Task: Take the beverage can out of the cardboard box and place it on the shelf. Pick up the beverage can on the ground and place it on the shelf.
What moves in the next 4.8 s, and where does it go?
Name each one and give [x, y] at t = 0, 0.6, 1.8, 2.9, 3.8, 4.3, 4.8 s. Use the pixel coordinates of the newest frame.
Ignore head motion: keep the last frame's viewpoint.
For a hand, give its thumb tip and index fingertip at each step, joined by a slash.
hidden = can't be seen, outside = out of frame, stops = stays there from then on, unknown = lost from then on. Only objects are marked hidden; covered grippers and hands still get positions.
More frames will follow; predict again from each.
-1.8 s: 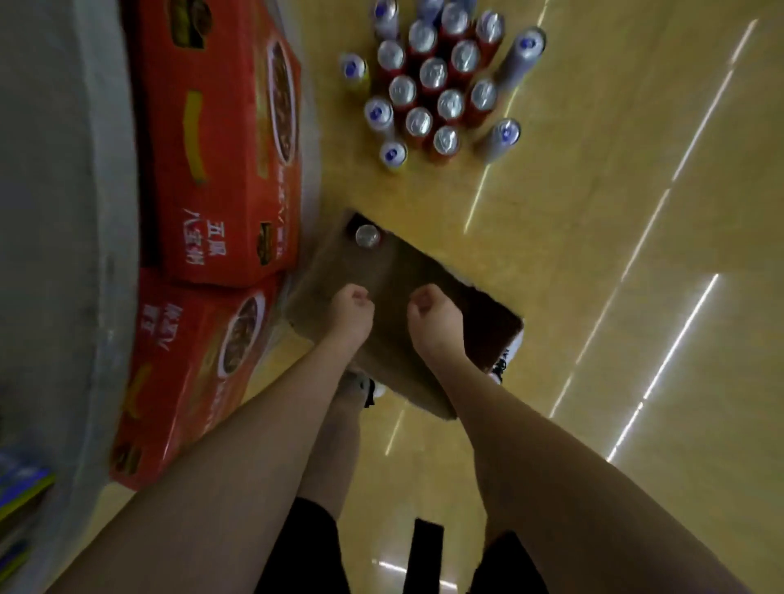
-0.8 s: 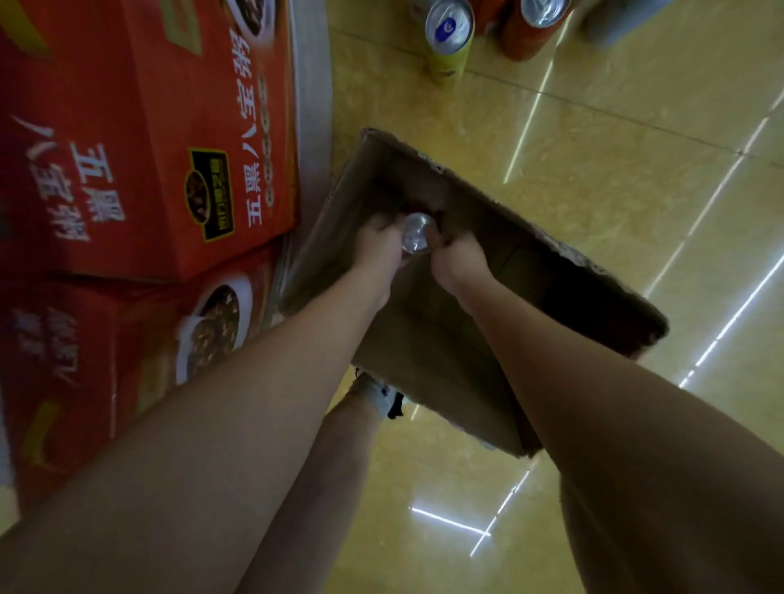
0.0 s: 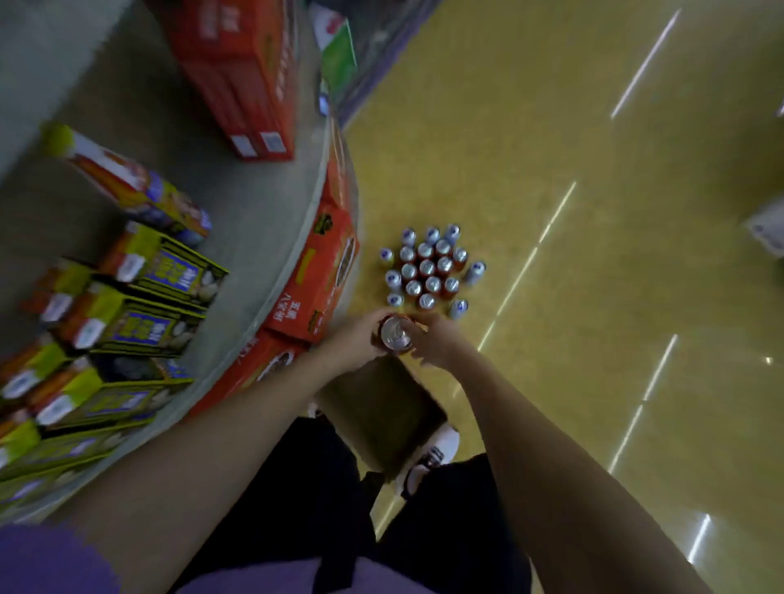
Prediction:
red beverage can: [396, 333] [224, 211] outside outside outside stops
left hand: [391, 356]/[396, 315] [277, 233]/[253, 175] outside outside outside [365, 111]/[370, 126] [447, 126]/[457, 137]
right hand: [401, 321]/[403, 326] [333, 268]/[342, 225] outside outside outside/[193, 13] [429, 97]/[432, 91] [501, 124]/[488, 133]

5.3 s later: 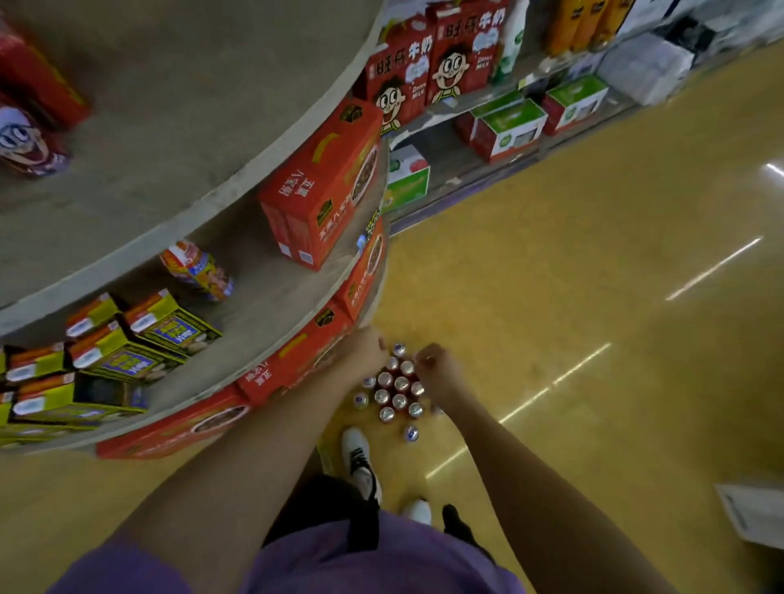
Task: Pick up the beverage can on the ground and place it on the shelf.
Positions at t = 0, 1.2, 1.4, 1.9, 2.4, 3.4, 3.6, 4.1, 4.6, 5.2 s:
red beverage can: [415, 410] [415, 410] [415, 410] [417, 411] [424, 392] [398, 158] [363, 95] [178, 87] [120, 92] [44, 105]
left hand: [380, 352]/[384, 354] [410, 393]/[412, 392] [410, 410]/[414, 407] [411, 407]/[410, 414] [412, 387]/[418, 399] [399, 195]/[383, 145] [375, 135]/[344, 85] [196, 109]/[145, 55] [111, 100]/[83, 43] [23, 99]/outside
right hand: [419, 365]/[414, 364] [436, 389]/[434, 388] [428, 399]/[427, 397] [419, 409]/[420, 404] [419, 401]/[426, 386] [416, 171]/[404, 151] [382, 106]/[370, 78] [206, 87]/[187, 48] [144, 109]/[117, 58] [50, 124]/[32, 60]

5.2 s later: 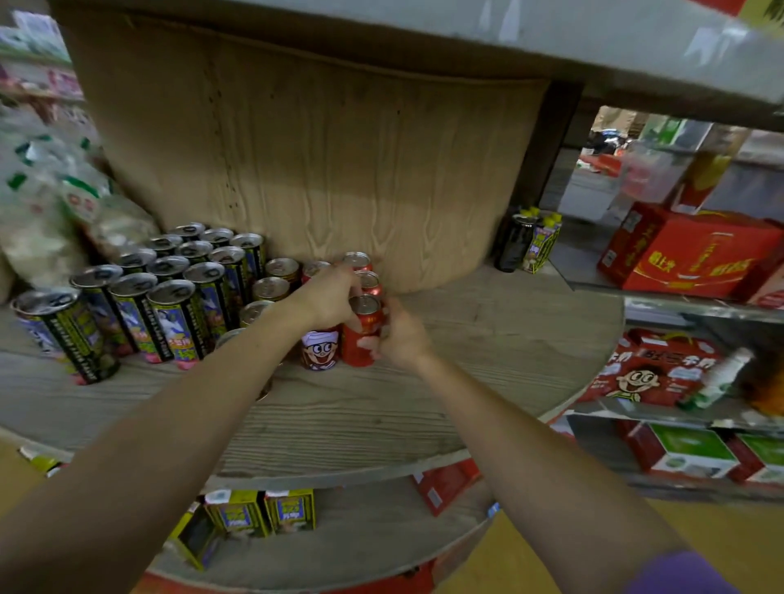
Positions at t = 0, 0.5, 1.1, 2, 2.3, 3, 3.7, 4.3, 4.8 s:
red beverage can: [361, 331] [377, 331] [379, 324] stops
red beverage can: outside outside outside outside outside outside outside outside [616, 512]
left hand: [361, 333]/[354, 309] [379, 332]/[372, 306] [424, 309]/[428, 307] [598, 550]/[592, 553] outside outside outside outside unknown
right hand: [359, 347]/[375, 306] [375, 341]/[388, 306] [425, 347]/[433, 319] [640, 576]/[646, 575] outside outside outside unknown

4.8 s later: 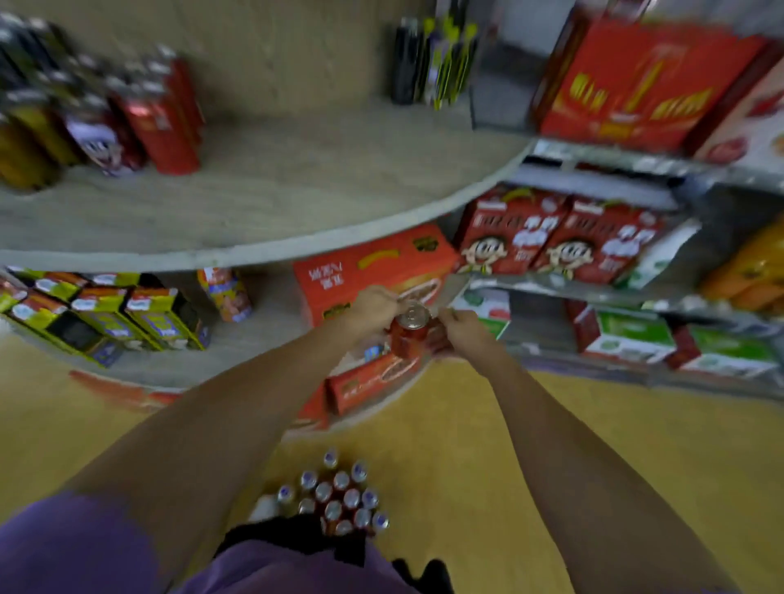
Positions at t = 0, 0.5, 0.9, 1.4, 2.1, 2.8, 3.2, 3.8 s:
red beverage can: [410, 332] [339, 210] [218, 184] [167, 167] stops
right hand: [438, 311]/[431, 335] [313, 234]/[337, 201] [186, 200]/[226, 179] [142, 184]/[177, 154] [141, 186]/[176, 150] [188, 179]/[205, 164] [308, 228]/[285, 221] [409, 383]/[401, 385]

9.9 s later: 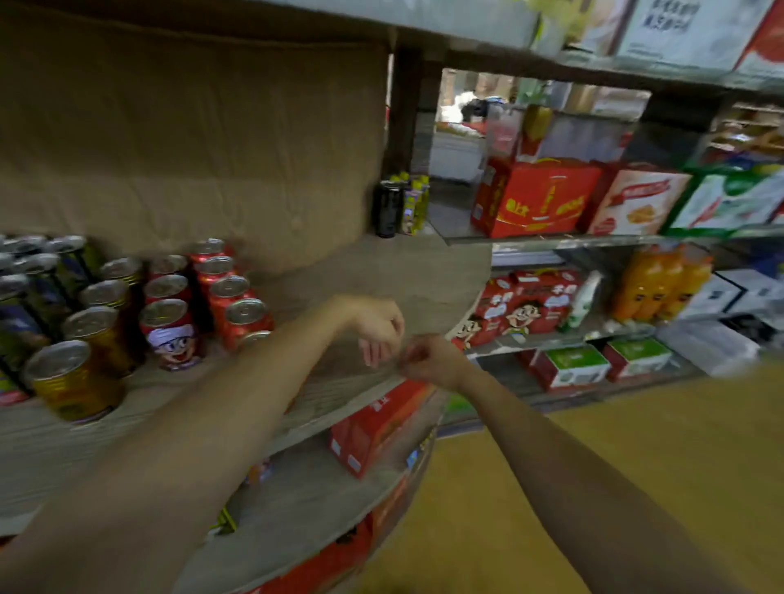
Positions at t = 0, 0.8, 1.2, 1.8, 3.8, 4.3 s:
red beverage can: hidden outside outside outside [508, 419] [503, 309]
left hand: [390, 346]/[394, 349] [437, 497]/[440, 505] outside outside [495, 448]/[502, 402] [522, 336]/[498, 294]
right hand: [403, 375]/[406, 372] [478, 539]/[475, 530] outside outside [509, 383]/[515, 408] [489, 295]/[507, 297]

